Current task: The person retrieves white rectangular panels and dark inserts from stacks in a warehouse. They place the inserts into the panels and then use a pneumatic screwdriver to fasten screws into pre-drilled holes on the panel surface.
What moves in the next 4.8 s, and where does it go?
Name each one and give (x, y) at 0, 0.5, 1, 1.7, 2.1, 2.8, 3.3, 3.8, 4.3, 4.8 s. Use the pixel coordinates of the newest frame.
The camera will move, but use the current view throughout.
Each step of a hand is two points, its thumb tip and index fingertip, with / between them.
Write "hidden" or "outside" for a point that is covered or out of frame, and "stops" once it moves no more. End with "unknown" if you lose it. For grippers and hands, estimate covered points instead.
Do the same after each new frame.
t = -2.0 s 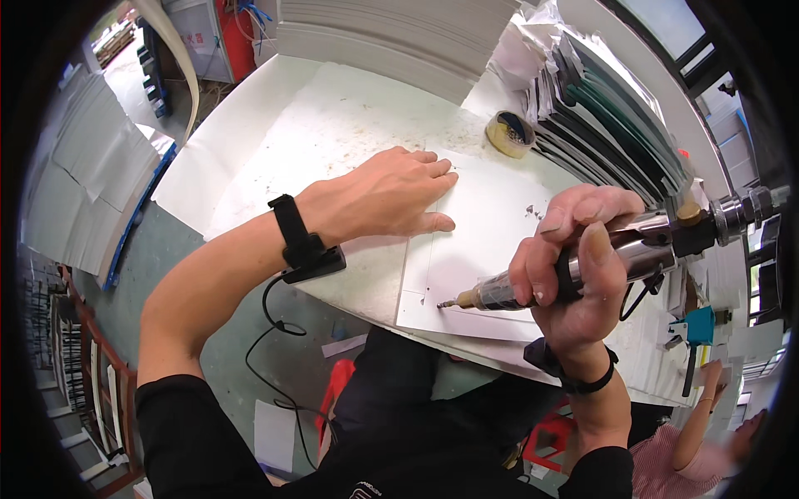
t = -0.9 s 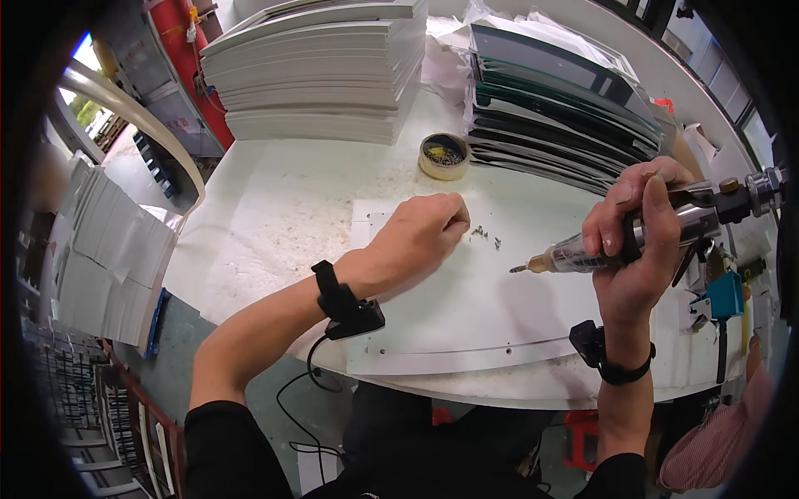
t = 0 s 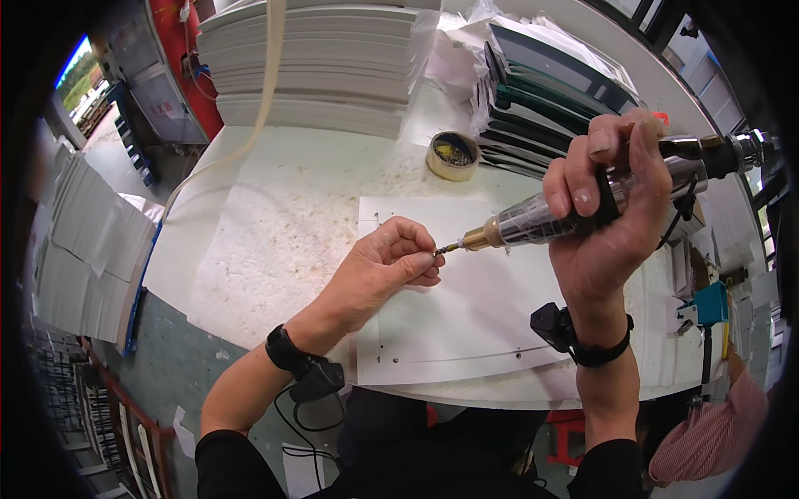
silver pneumatic screwdriver: (605, 196) (583, 165) (458, 104) (447, 113) (430, 109) (606, 151) (671, 255) (676, 276) (680, 300) (703, 322)
small metal screw: (436, 253) (421, 240) (397, 212) (393, 215) (394, 216) (395, 213) (395, 213) (395, 213) hidden hidden
left hand: (430, 256)/(428, 246) (415, 241)/(414, 228) (383, 213)/(391, 199) (379, 253)/(384, 216) (379, 258)/(383, 216) (398, 268)/(413, 234) (451, 259)/(473, 247) (469, 269)/(465, 262) (484, 236)/(483, 231) (557, 326)/(557, 319)
right hand: (655, 126)/(622, 138) (601, 84)/(566, 98) (420, 59)/(420, 81) (409, 72)/(409, 98) (379, 82)/(390, 110) (624, 63)/(575, 77) (701, 216)/(677, 211) (708, 242)/(688, 238) (713, 268)/(694, 269) (733, 303)/(723, 296)

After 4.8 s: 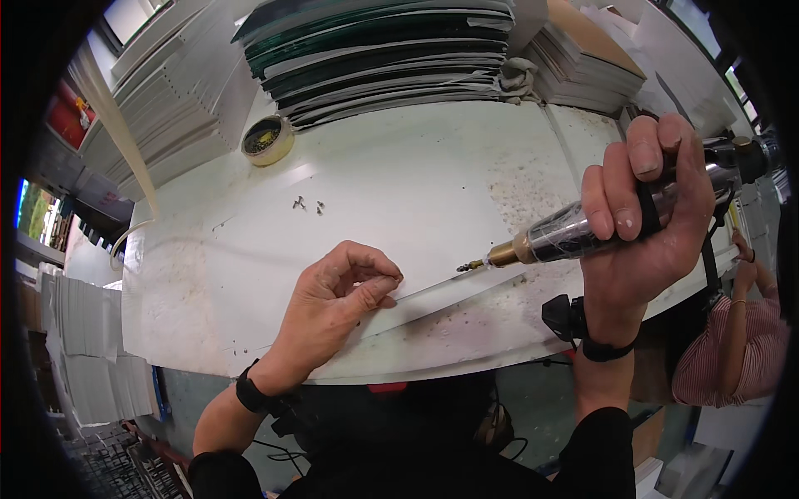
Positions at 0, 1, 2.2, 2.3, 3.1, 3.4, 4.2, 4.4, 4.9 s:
silver pneumatic screwdriver: (637, 207) (645, 219) (619, 165) (617, 165) (598, 160) (578, 143) (622, 133) (598, 108) (567, 112)
small metal screw: (401, 278) (449, 276) (483, 260) (484, 260) hidden hidden (481, 263) stops
small metal screw: hidden hidden hidden hidden hidden hidden hidden (374, 224) (400, 226)
left hand: (384, 279)/(387, 270) (435, 270)/(439, 263) (464, 272)/(477, 250) (463, 273)/(477, 249) (451, 309)/(470, 254) (454, 306)/(476, 254) (304, 210)/(301, 205) (360, 224)/(356, 220) (390, 231)/(388, 222)
right hand: (697, 150)/(664, 141) (709, 168)/(678, 165) (568, 130)/(556, 141) (566, 130)/(555, 140) (513, 151)/(519, 160) (500, 145)/(503, 151) (626, 53)/(590, 62) (630, 35)/(591, 43) (610, 46)/(569, 54)

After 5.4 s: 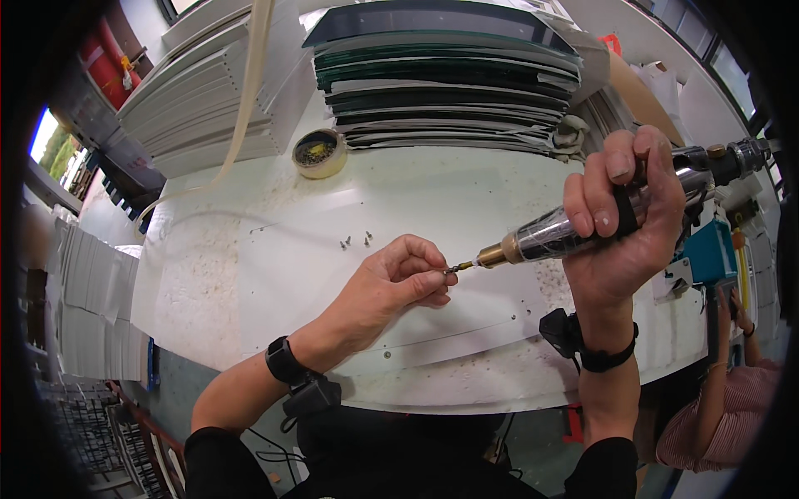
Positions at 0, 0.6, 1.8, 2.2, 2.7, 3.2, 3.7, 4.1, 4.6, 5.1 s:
silver pneumatic screwdriver: (621, 210) (572, 97) (532, 82) (508, 77) (534, 73) (618, 182) (651, 195) (655, 206) (646, 200) (646, 203)
small metal screw: (448, 271) (471, 189) (489, 168) (488, 171) hidden hidden hidden hidden hidden hidden
left hand: (440, 273)/(437, 262) (460, 196)/(464, 181) (450, 230)/(461, 202) (451, 236)/(463, 201) (437, 223)/(450, 200) (329, 250)/(325, 241) (361, 268)/(362, 260) (465, 277)/(457, 276) (476, 279)/(466, 268) (477, 280)/(468, 266)
right hand: (671, 156)/(636, 155) (546, 49)/(537, 73) (489, 60)/(492, 80) (460, 70)/(473, 99) (491, 47)/(483, 64) (627, 129)/(606, 144) (681, 140)/(646, 138) (703, 154)/(673, 152) (693, 148)/(658, 154) (687, 150)/(662, 150)

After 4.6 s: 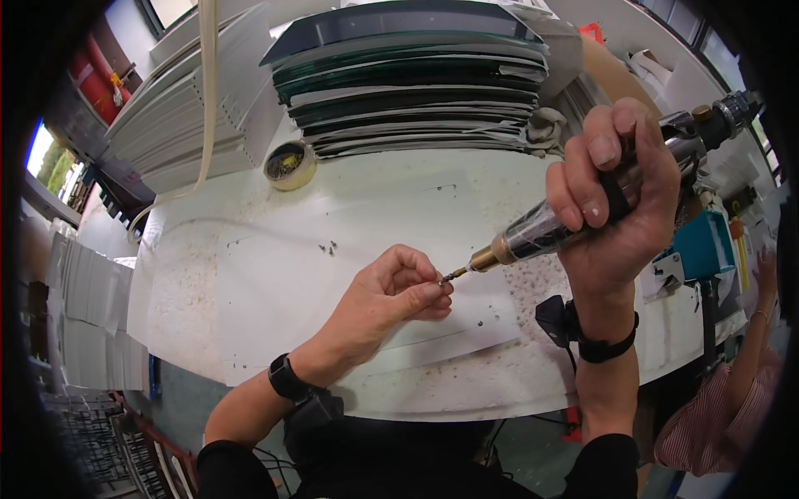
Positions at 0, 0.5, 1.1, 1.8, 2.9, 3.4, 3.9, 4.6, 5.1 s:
silver pneumatic screwdriver: (608, 191) (607, 195) (604, 202) (613, 225) (594, 196) (603, 188) (610, 190) (596, 190) (594, 168)
small metal screw: (443, 281) (445, 282) (465, 293) (495, 302) stops
small metal screw: hidden hidden hidden hidden hidden hidden (438, 284) (441, 283) (460, 263)
left hand: (435, 285)/(427, 274) (436, 286)/(429, 271) (459, 301)/(458, 285) (475, 308)/(488, 295) (325, 263)/(326, 245) (321, 258)/(316, 252) (426, 285)/(420, 275) (431, 284)/(429, 269) (452, 269)/(452, 252)
right hand: (664, 124)/(620, 136) (655, 126)/(622, 130) (636, 129)/(597, 140) (561, 199)/(555, 208) (622, 113)/(573, 133) (635, 100)/(582, 116) (663, 117)/(619, 112) (648, 119)/(600, 110) (617, 101)/(577, 116)

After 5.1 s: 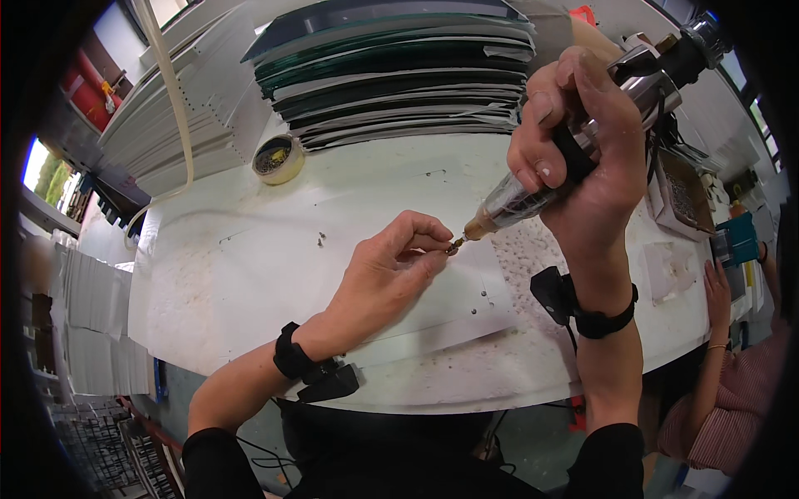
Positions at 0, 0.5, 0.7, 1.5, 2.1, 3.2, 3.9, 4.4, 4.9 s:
silver pneumatic screwdriver: (584, 140) (567, 121) (562, 121) (550, 137) (521, 122) (573, 147) (563, 145) (558, 148) (556, 146)
small metal screw: (451, 249) (464, 231) (466, 230) (476, 233) (463, 234) stops
left hand: (443, 256)/(443, 239) (449, 241)/(457, 225) (449, 236)/(458, 221) (447, 233)/(462, 214) (437, 233)/(456, 203) (313, 241)/(313, 235) (314, 241)/(310, 232) (313, 238)/(318, 222) (317, 236)/(313, 229)
right hand: (603, 66)/(562, 85) (525, 76)/(515, 117) (523, 76)/(513, 109) (526, 79)/(515, 111) (455, 115)/(476, 133) (599, 83)/(543, 97) (588, 71)/(542, 98) (586, 76)/(541, 98) (571, 80)/(528, 97)

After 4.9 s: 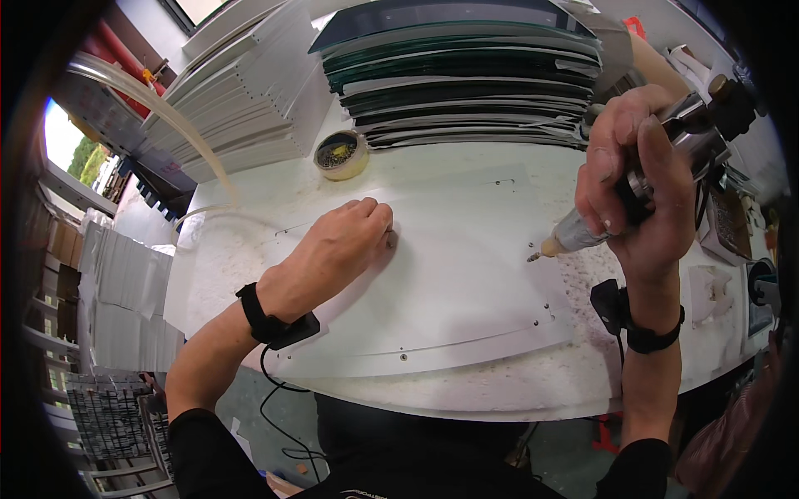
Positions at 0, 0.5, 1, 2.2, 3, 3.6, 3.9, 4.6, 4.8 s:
silver pneumatic screwdriver: (643, 177) (657, 176) (654, 171) (599, 88) (548, 81) (597, 94) (630, 165) (577, 321) (573, 310)
small metal screw: hidden (478, 265) (496, 271) (511, 202) (509, 188) stops
left hand: (380, 237)/(377, 230) (475, 266)/(471, 262) (498, 267)/(496, 263) (501, 202)/(506, 195) (485, 191)/(502, 173) (397, 224)/(413, 206) (381, 251)/(384, 242) (389, 263)/(390, 255) (391, 257)/(388, 250)
right hand: (660, 119)/(619, 127) (699, 113)/(659, 120) (695, 106)/(660, 100) (576, 35)/(560, 71) (506, 57)/(514, 81) (566, 42)/(554, 68) (652, 88)/(607, 111) (630, 226)/(553, 238) (627, 216)/(561, 232)

